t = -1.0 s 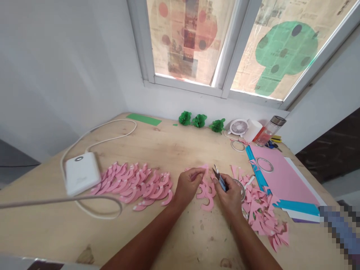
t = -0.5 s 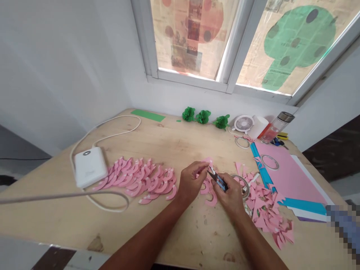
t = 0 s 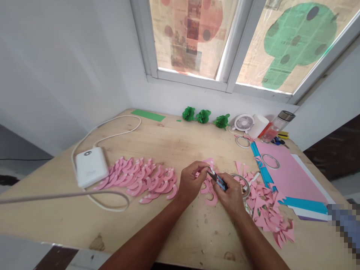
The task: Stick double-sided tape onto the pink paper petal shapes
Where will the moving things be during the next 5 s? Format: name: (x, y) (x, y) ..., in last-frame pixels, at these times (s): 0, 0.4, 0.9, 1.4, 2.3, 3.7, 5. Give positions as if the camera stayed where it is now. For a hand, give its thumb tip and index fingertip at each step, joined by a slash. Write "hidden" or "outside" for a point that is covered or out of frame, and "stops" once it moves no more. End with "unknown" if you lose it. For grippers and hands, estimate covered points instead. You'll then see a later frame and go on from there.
blue-handled thread snips: (218, 179) (217, 181) (226, 176) (225, 174) (227, 171) (228, 171) (221, 175)
curved pink paper petal: (207, 166) (207, 166) (211, 169) (213, 170) (211, 167) (210, 163) (211, 168)
left hand: (207, 170)/(210, 170) (206, 169)/(208, 170) (212, 172)/(213, 170) (214, 175)/(215, 172) (214, 176)/(213, 169) (209, 171)/(214, 162) (209, 178)/(214, 165)
right hand: (214, 182)/(213, 181) (213, 183)/(212, 186) (220, 178)/(218, 179) (219, 176)/(217, 177) (221, 176)/(220, 180) (221, 176)/(221, 178) (217, 178)/(215, 177)

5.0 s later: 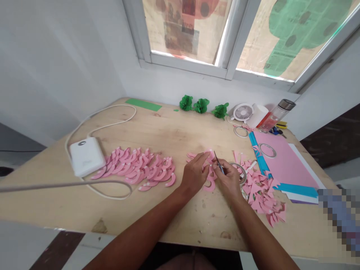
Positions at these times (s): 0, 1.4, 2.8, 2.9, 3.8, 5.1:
left hand: (206, 166)/(212, 154) (212, 164)/(212, 165) (213, 164)/(211, 168) (213, 164)/(211, 169) stops

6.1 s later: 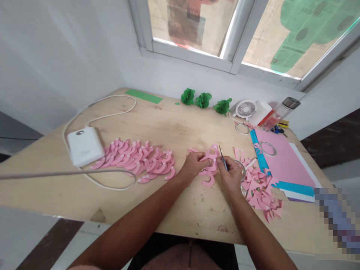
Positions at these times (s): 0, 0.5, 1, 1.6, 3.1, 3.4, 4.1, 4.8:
blue-handled thread snips: (223, 160) (223, 160) (223, 159) (227, 154) hidden (232, 155) (233, 155) (218, 160)
curved pink paper petal: (211, 157) (214, 157) (214, 157) (216, 154) (149, 157) (147, 161) (149, 165) (149, 166)
left hand: (213, 161)/(214, 162) (212, 155)/(213, 163) (214, 159)/(213, 163) (213, 159)/(211, 163) (152, 163)/(152, 154) (152, 167)/(154, 162) (156, 167)/(154, 169) (155, 168)/(154, 168)

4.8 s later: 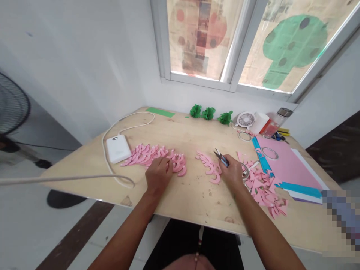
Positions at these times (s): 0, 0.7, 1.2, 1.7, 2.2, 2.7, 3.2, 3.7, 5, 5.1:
blue-handled thread snips: (221, 157) (238, 152) (236, 154) (233, 154) (229, 155) (230, 154) (230, 152) (230, 154) (221, 159) (220, 159)
curved pink paper petal: (166, 161) (168, 166) (173, 167) hidden hidden hidden hidden hidden hidden hidden
curved pink paper petal: (217, 181) (217, 181) (217, 181) (217, 181) (217, 178) (221, 167) (221, 166) (222, 165) (210, 152) (210, 153)
left hand: (171, 162)/(170, 164) (172, 166)/(172, 166) (178, 167)/(177, 170) (211, 181)/(211, 178) (213, 182)/(214, 182) (217, 172)/(218, 171) (218, 170)/(218, 170) (219, 168)/(219, 168) (212, 150)/(211, 148) (211, 151)/(212, 151)
right hand: (221, 161)/(220, 160) (236, 154)/(235, 157) (234, 155)/(233, 156) (232, 157)/(230, 156) (228, 158)/(226, 158) (226, 154)/(224, 157) (225, 153)/(225, 154) (225, 155)/(225, 154) (222, 161)/(219, 158) (222, 162)/(219, 158)

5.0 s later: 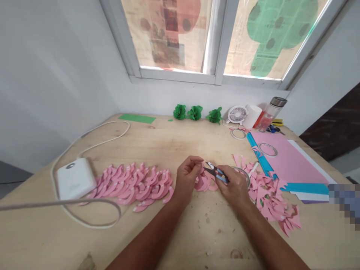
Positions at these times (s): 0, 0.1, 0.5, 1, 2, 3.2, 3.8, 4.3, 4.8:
curved pink paper petal: (201, 167) (202, 167) (202, 165) (202, 164) (202, 163) (211, 175) (212, 181) (210, 187) (211, 186)
left hand: (203, 166)/(202, 162) (203, 166)/(204, 165) (202, 167)/(207, 164) (205, 167)/(206, 167) (206, 169)/(206, 172) (214, 172)/(213, 175) (215, 175)/(214, 172) (215, 176)/(215, 175) (213, 176)/(217, 175)

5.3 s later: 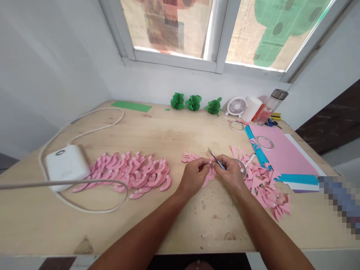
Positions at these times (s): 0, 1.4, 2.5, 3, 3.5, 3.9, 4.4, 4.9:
blue-handled thread snips: (217, 160) (216, 160) (222, 155) (221, 155) (225, 155) (217, 158) (213, 162) (211, 162)
curved pink paper petal: (209, 174) (211, 171) (213, 171) (214, 168) (213, 168) (205, 154) (205, 150) (204, 149)
left hand: (211, 166)/(215, 165) (208, 167)/(210, 170) (214, 168)/(216, 170) (213, 169)/(213, 170) (209, 171)/(217, 173) (204, 161)/(208, 156) (204, 158)/(206, 156) (201, 157)/(205, 153)
right hand: (212, 164)/(213, 166) (212, 163)/(213, 169) (216, 159)/(216, 162) (215, 159)/(216, 163) (219, 157)/(219, 160) (214, 162)/(216, 161) (212, 166)/(212, 159) (211, 167)/(212, 161)

